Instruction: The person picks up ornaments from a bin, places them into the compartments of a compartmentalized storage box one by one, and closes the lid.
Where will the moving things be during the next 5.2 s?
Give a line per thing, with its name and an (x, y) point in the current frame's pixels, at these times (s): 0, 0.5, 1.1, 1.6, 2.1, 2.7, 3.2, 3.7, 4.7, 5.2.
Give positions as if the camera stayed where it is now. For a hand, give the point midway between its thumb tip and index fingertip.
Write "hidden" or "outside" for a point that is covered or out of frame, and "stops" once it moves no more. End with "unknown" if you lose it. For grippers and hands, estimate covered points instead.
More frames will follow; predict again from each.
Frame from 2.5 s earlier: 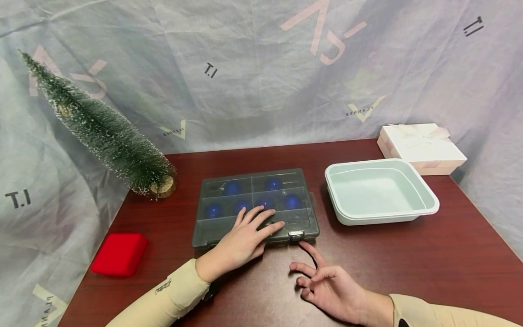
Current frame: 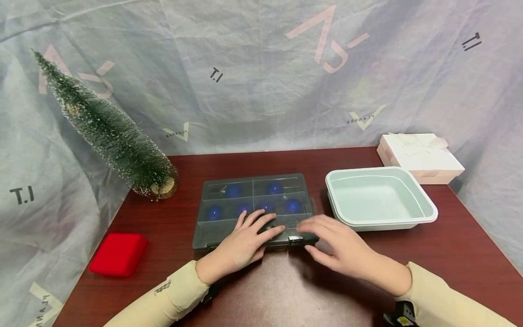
left hand: (277, 237) (277, 237) (277, 236) (228, 206) (207, 224) (211, 218) stops
right hand: (302, 240) (293, 229) (292, 229) (292, 228) (292, 227) (265, 233) (232, 262) (229, 261) (218, 236) (222, 234)

